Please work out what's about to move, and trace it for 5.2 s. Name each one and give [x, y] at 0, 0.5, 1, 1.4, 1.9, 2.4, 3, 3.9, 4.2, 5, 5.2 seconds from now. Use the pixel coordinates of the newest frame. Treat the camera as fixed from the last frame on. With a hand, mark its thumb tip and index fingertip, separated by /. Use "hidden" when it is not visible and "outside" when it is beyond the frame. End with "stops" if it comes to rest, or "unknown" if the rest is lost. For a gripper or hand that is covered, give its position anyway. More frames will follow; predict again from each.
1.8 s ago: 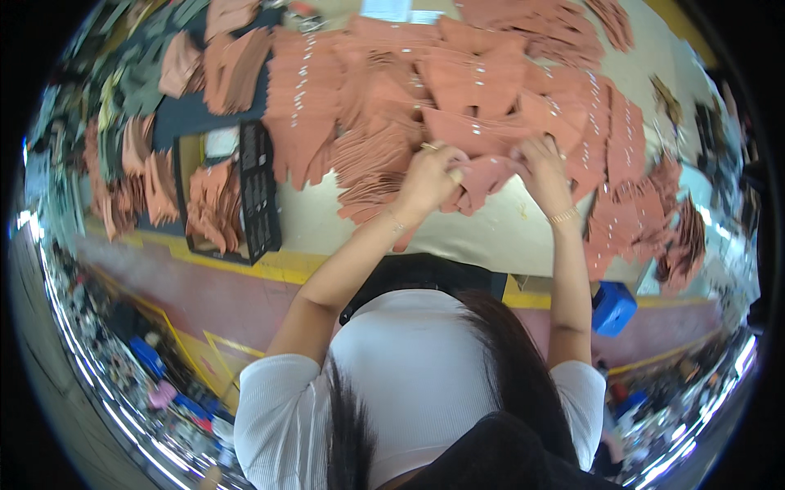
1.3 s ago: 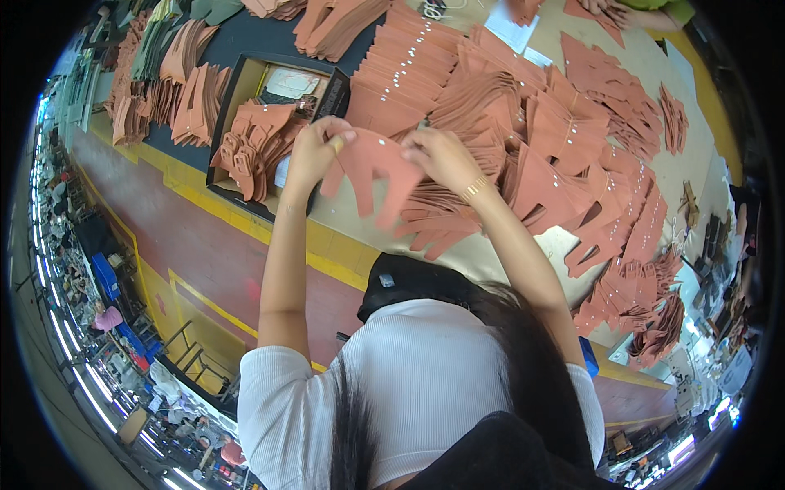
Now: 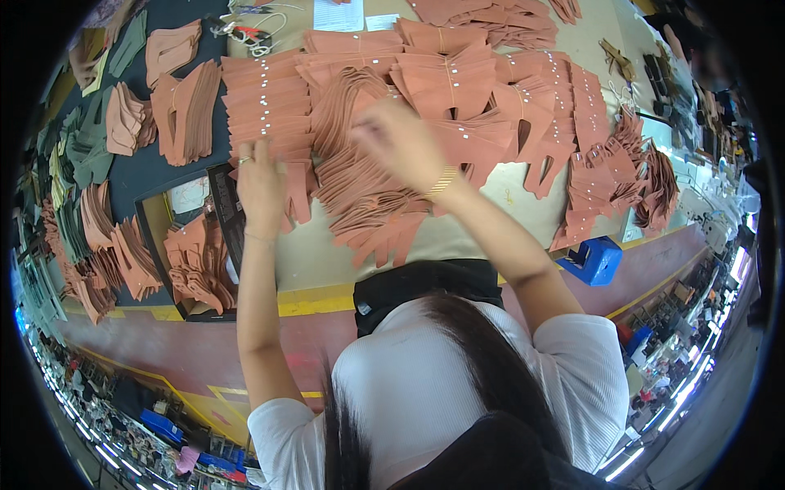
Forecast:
salmon cut leather piece: [472, 145] [460, 161] [465, 159] [464, 154] [473, 159] [335, 264] [287, 190] [276, 193] stops
salmon cut leather piece: hidden hidden hidden hidden hidden [456, 151] [456, 151] [456, 151] [464, 160] [466, 156] [471, 156]
left hand: [280, 159]/[270, 141] [439, 140]/[440, 127] [435, 144]/[437, 136] [437, 145]/[435, 131] [447, 149]/[444, 142] [290, 251]/[279, 236] [252, 173]/[251, 161] [376, 143]/[379, 123] [432, 141]/[434, 128] [432, 142]/[429, 135] [438, 142]/[436, 135]
right hand: [361, 137]/[370, 126] [479, 156]/[487, 148] [487, 143]/[490, 135] [487, 140]/[489, 132] [501, 145]/[504, 140] [362, 234]/[363, 224] [296, 168]/[299, 163] [474, 134]/[486, 128] [479, 158]/[483, 151] [482, 136]/[482, 126] [484, 139]/[481, 127]

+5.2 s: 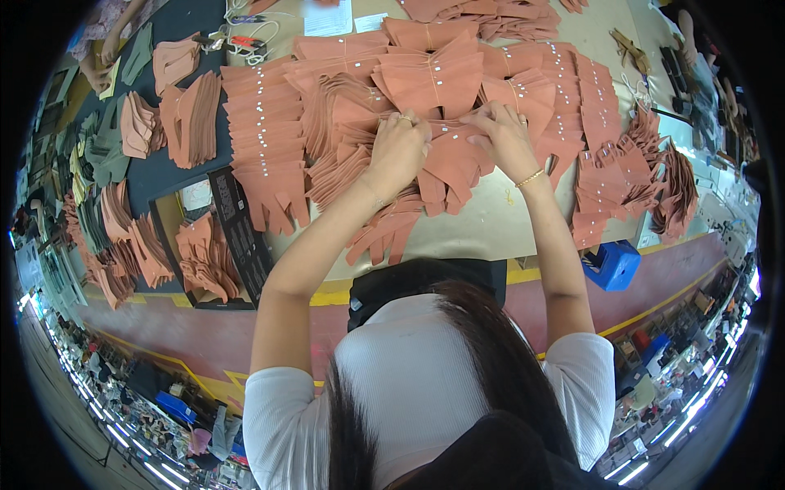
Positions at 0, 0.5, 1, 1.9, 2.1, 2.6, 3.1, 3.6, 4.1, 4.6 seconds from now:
salmon cut leather piece: [454, 157] [380, 265] [276, 207] [272, 203] [272, 203] [272, 203] [272, 203] [272, 203] hidden hidden
salmon cut leather piece: hidden [426, 153] [426, 153] [426, 153] [426, 153] [451, 163] [455, 157] [390, 259] [283, 212] [285, 206]
left hand: [425, 142]/[423, 135] [357, 258]/[356, 247] [257, 185]/[257, 183] [287, 157]/[287, 147] [375, 143]/[378, 125] [420, 152]/[418, 141] [424, 144]/[419, 137] [363, 239]/[360, 220] [257, 198]/[258, 197] [258, 185]/[259, 185]
right hand: [474, 138]/[470, 125] [419, 248]/[415, 240] [293, 181]/[299, 175] [421, 119]/[429, 111] [466, 138]/[470, 124] [471, 143]/[473, 135] [472, 130]/[472, 124] [431, 234]/[431, 224] [297, 188]/[301, 184] [297, 180]/[300, 175]

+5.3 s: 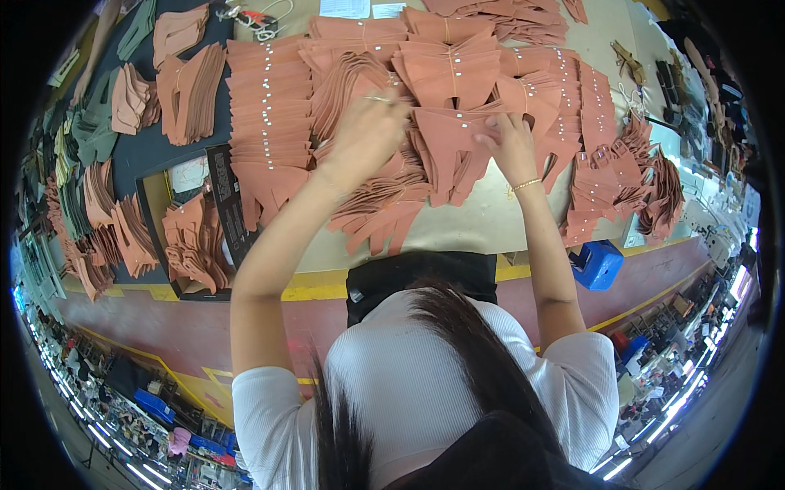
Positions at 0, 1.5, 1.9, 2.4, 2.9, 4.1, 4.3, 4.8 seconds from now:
salmon cut leather piece: [456, 140] [356, 248] [288, 198] [285, 196] [282, 196] [273, 191] stops
left hand: [396, 126]/[398, 110] [331, 231]/[333, 223] [256, 180]/[254, 173] [255, 174]/[255, 160] [251, 172]/[252, 159] [426, 117]/[428, 107] [426, 116]/[427, 103] [436, 135]/[438, 127]
right hand: [476, 131]/[487, 122] [383, 214]/[381, 205] [296, 179]/[301, 173] [296, 172]/[301, 166] [292, 173]/[297, 166] [472, 121]/[477, 116] [471, 121]/[476, 116] [488, 148]/[495, 142]

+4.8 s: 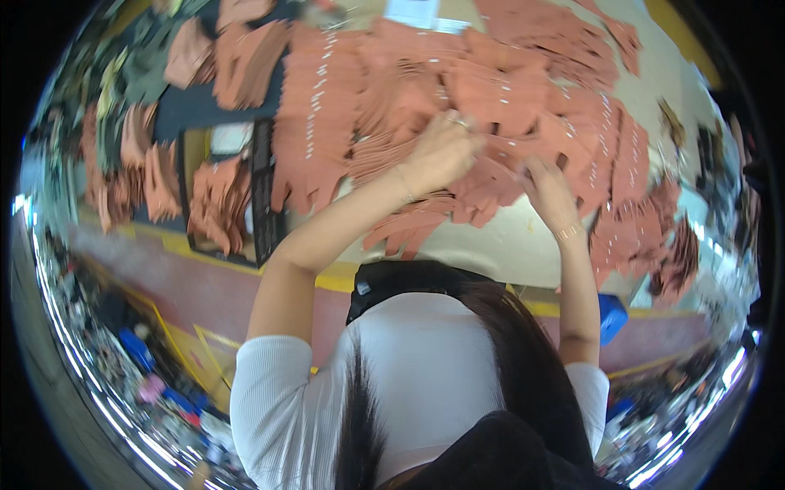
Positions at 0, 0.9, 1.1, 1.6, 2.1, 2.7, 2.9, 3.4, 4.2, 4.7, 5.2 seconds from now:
salmon cut leather piece: [493, 178] [317, 183] [319, 183] [307, 181] [307, 181] [307, 181] [307, 181] [307, 181] [307, 181] hidden hidden
salmon cut leather piece: hidden [502, 161] [502, 161] [499, 166] [495, 171] [504, 163] [505, 163] [487, 176] [345, 271] [309, 199] [309, 191]
left hand: [472, 155]/[475, 147] [289, 163]/[291, 160] [289, 160]/[291, 156] [321, 134]/[321, 117] [470, 148]/[475, 134] [475, 137]/[480, 125] [476, 138]/[477, 130] [492, 153]/[486, 144] [334, 245]/[348, 236] [296, 177]/[302, 171] [297, 157]/[304, 145]
right hand: [518, 178]/[525, 173] [331, 165]/[338, 161] [330, 164]/[338, 160] [443, 132]/[454, 128] [515, 160]/[520, 156] [521, 149]/[523, 141] [520, 148]/[522, 143] [524, 159]/[532, 150] [378, 255]/[374, 235] [331, 175]/[334, 171] [336, 168]/[340, 165]

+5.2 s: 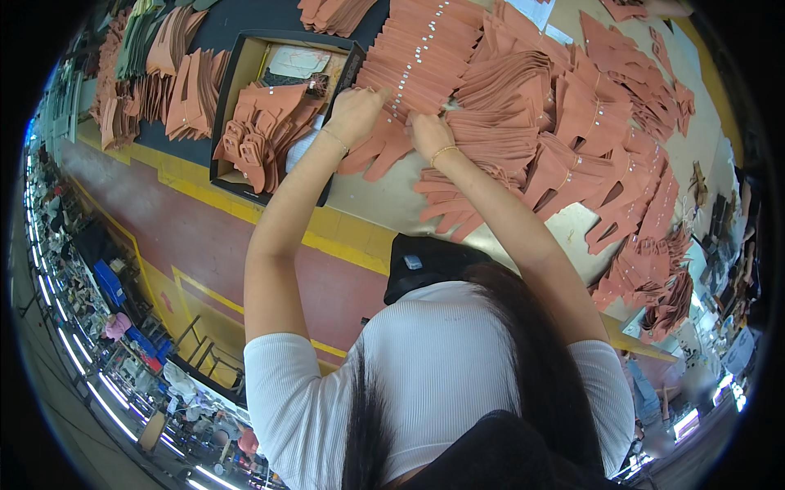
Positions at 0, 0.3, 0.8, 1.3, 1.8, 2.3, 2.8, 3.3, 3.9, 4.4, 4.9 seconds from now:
bundle of salmon leather pieces: [454, 196] [454, 196] [454, 196] [453, 184] [462, 192] [480, 183] [490, 190] [368, 228] [366, 270] [430, 238] [547, 247]
yellow rubber band: hidden hidden hidden hidden [494, 205] [521, 198] [496, 231] [416, 195] [290, 150] hidden hidden
left hand: [371, 104]/[381, 94] [371, 104]/[383, 90] [402, 117]/[408, 97] [450, 194]/[459, 161] [468, 205]/[468, 172] [478, 229]/[480, 193] [475, 248]/[452, 187] [348, 251]/[316, 214] [357, 290]/[336, 253] [399, 241]/[406, 196] [546, 231]/[540, 205]
right hand: [406, 129]/[411, 126] [407, 128]/[410, 119] [542, 187]/[548, 174] [476, 199]/[492, 182] [504, 205]/[523, 187] [521, 222]/[510, 219] [502, 224]/[498, 233] [559, 219]/[561, 221] [296, 161]/[302, 148] [502, 183]/[452, 183] [576, 256]/[564, 240]

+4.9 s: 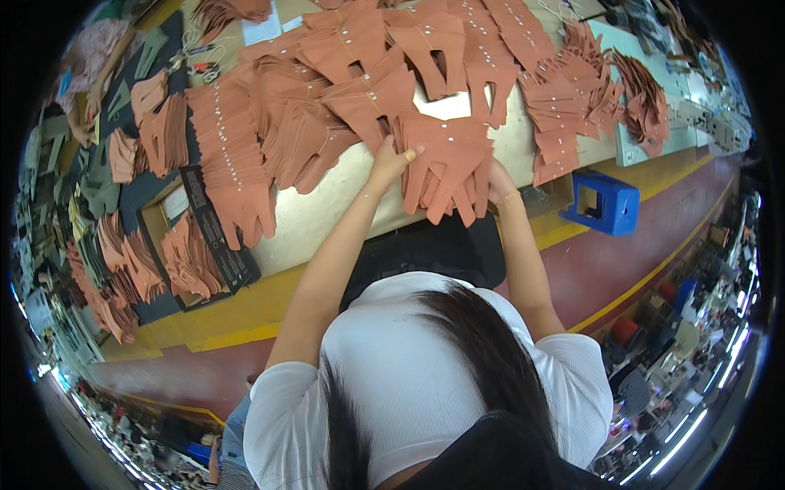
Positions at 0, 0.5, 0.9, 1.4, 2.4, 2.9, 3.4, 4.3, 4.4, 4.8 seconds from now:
salmon cut leather piece: hidden hidden [453, 172] [452, 158] [327, 237] [251, 215] [246, 213] stops
left hand: [422, 150]/[407, 138] [427, 161]/[424, 143] [433, 165]/[430, 161] [431, 155]/[426, 146] [307, 222]/[300, 214] [225, 199]/[224, 189] [222, 197]/[221, 183] [420, 150]/[417, 133] [422, 145]/[418, 129] [420, 133]/[416, 130]
right hand: [479, 143]/[463, 142] [463, 154]/[463, 137] [469, 165]/[470, 157] [468, 152]/[470, 141] [353, 206]/[355, 193] [267, 187]/[269, 182] [253, 189]/[251, 182] [463, 147]/[466, 143] [462, 146]/[465, 143] [454, 141]/[458, 137]

